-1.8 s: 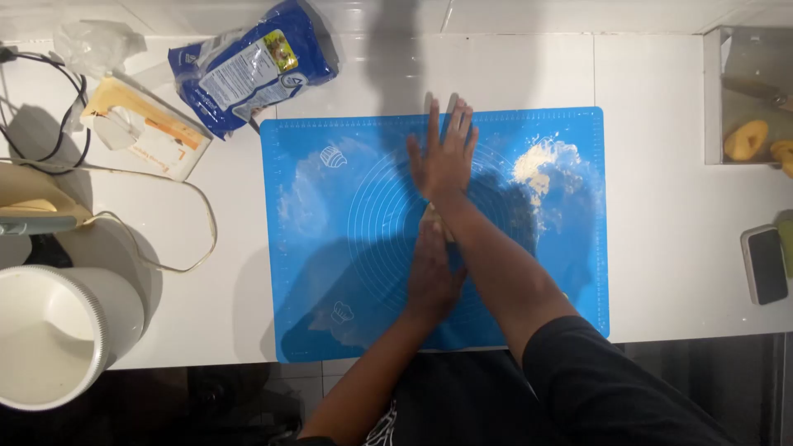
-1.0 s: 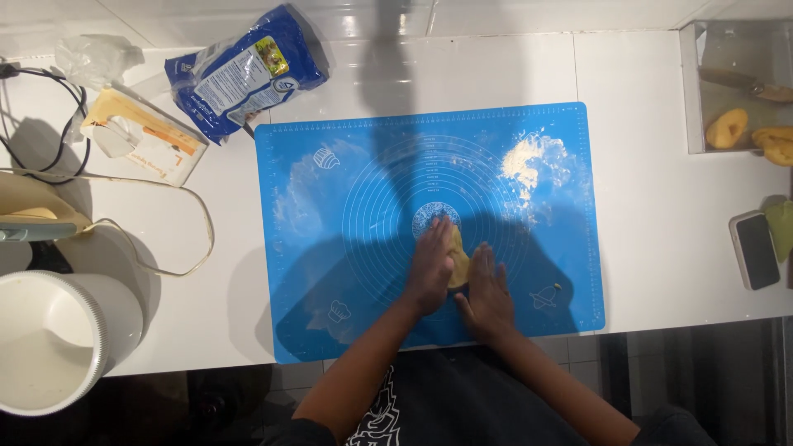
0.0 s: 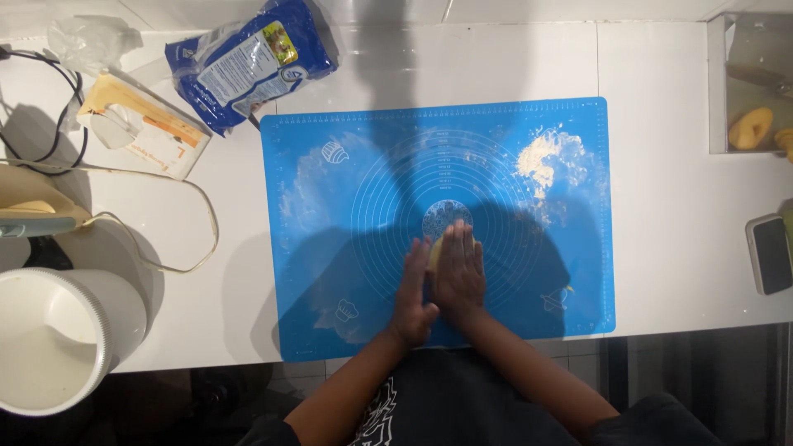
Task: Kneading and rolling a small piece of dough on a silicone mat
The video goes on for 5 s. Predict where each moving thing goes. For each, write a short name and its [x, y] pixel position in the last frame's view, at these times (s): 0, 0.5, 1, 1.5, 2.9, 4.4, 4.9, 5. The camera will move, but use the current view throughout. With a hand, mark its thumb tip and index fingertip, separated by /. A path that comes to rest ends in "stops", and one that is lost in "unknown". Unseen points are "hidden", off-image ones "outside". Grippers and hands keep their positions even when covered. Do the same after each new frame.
small piece of yellow dough: [441, 253] [457, 193] [455, 233] [462, 244] [443, 224] [417, 210] [449, 247] [437, 249]
left hand: [439, 314]/[428, 246] [462, 152]/[444, 110] [461, 272]/[465, 243] [448, 254]/[441, 223] [349, 214]/[355, 190] [405, 203]/[390, 177] [466, 266]/[460, 223] [431, 284]/[420, 248]
right hand: [425, 265]/[447, 229] [454, 106]/[489, 69] [503, 211]/[549, 172] [538, 144]/[560, 119] [376, 260]/[382, 202] [470, 164]/[463, 130] [486, 200]/[494, 169] [428, 172]/[454, 143]

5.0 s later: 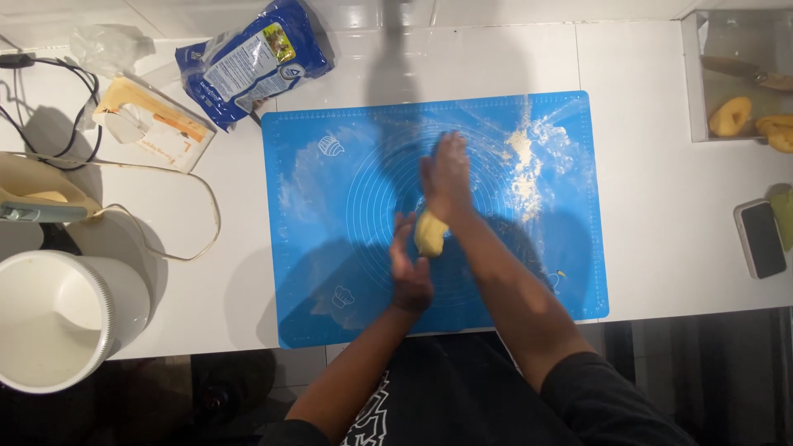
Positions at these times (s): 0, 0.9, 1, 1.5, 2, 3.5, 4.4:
small piece of yellow dough: [431, 232] [455, 181] [459, 187] [450, 252] [407, 250] [440, 231] [407, 171]
left hand: [424, 260]/[413, 228] [457, 192]/[449, 153] [458, 215]/[450, 173] [447, 234]/[454, 204] [339, 244]/[336, 216] [425, 223]/[431, 197] [335, 207]/[333, 178]
right hand: [422, 161]/[446, 133] [493, 93]/[505, 70] [449, 121]/[473, 82] [439, 288]/[439, 250] [380, 266]/[409, 217] [410, 272]/[411, 239] [363, 112]/[389, 70]

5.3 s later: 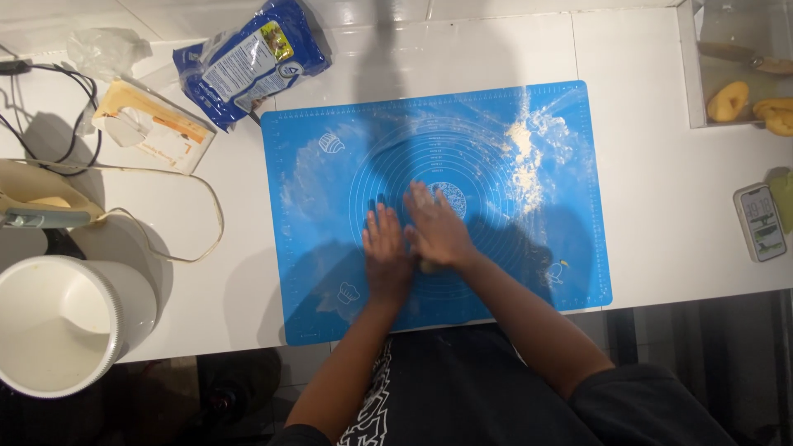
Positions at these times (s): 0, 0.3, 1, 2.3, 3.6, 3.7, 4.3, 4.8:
small piece of yellow dough: [429, 255] [420, 272] [398, 182] [438, 223] [442, 238] [449, 236] [420, 262] [397, 176]
left hand: [425, 245]/[390, 212] [384, 251]/[377, 221] [386, 200]/[367, 176] [355, 214]/[359, 191] [398, 216]/[399, 196] [435, 233]/[428, 206] [330, 276]/[321, 241] [288, 259]/[272, 224]
right hand: [402, 229]/[402, 192] [395, 301]/[405, 250] [411, 111]/[416, 82] [377, 247]/[389, 198] [448, 305]/[445, 275] [468, 245]/[484, 208] [384, 300]/[407, 246] [333, 121]/[351, 78]

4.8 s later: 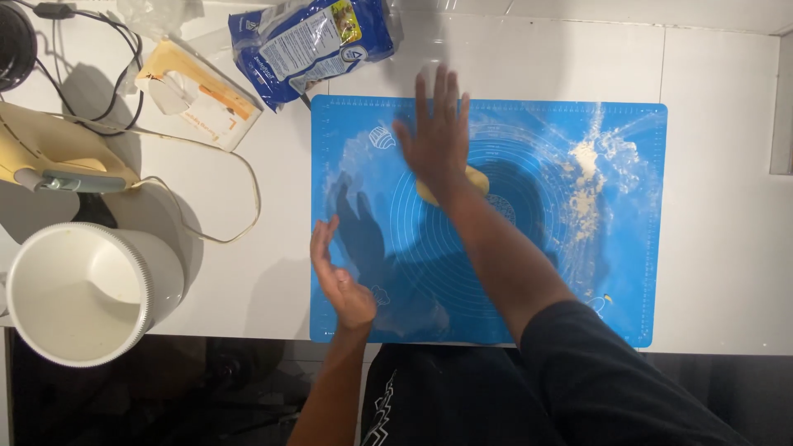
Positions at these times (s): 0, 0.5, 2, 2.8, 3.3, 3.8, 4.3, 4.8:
small piece of yellow dough: [452, 186] [507, 223] [488, 204] [526, 273] [495, 285] [506, 239] [514, 196] [494, 265]
left hand: [338, 270]/[322, 227] [355, 274]/[350, 235] [402, 216]/[417, 199] [373, 251]/[389, 234] [381, 261]/[396, 245] [399, 231]/[415, 219] [388, 220]/[403, 200] [405, 255]/[420, 239]
right hand: [392, 117]/[421, 74] [485, 250]/[515, 198] [454, 158]/[484, 119] [480, 306]/[522, 254] [458, 312]/[450, 296] [464, 232]/[507, 192] [445, 165]/[491, 114] [499, 236]/[540, 201]

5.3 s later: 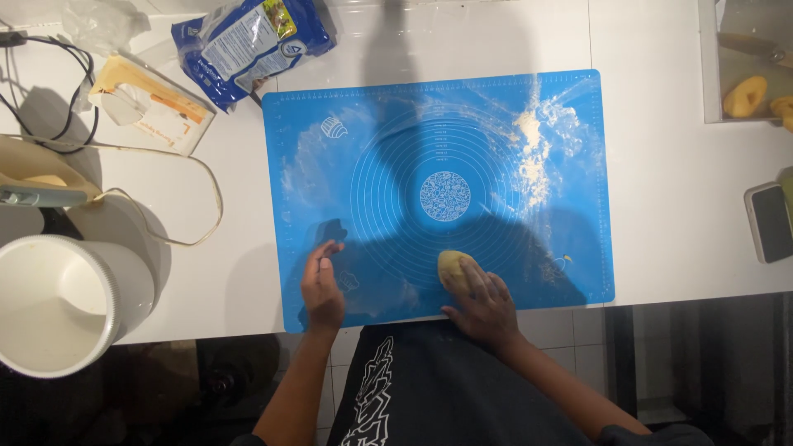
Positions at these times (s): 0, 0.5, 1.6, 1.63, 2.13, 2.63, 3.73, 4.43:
small piece of yellow dough: [456, 271] [435, 154] [448, 218] [447, 217] hidden hidden [439, 213] hidden
left hand: [322, 262]/[334, 244] [343, 222]/[355, 202] [411, 239]/[407, 201] [417, 237]/[416, 199] [390, 223]/[375, 192] [476, 243]/[475, 193] [415, 259]/[392, 219] [410, 268]/[409, 234]
right hand: [442, 310]/[446, 278] [376, 110]/[411, 65] [390, 265]/[389, 230] [402, 277]/[397, 247] [390, 221]/[404, 178] [412, 194]/[423, 156] [453, 183]/[480, 142] [397, 279]/[408, 232]

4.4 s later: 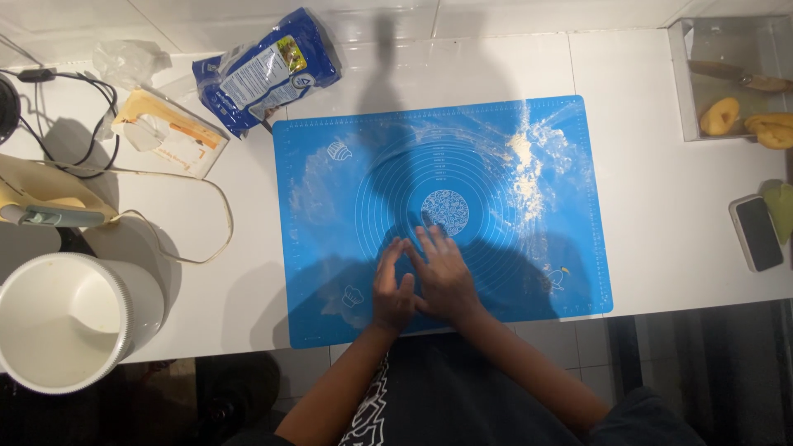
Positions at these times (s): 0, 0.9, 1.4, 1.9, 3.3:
small piece of yellow dough: hidden [440, 184] [445, 239] hidden hidden
left hand: [413, 279]/[411, 247] [458, 140]/[437, 95] [402, 272]/[377, 238] [399, 279]/[380, 246] [457, 210]/[447, 180]
right hand: [401, 291]/[410, 245] [459, 106]/[472, 82] [414, 287]/[418, 243] [380, 247]/[388, 209] [435, 163]/[448, 125]

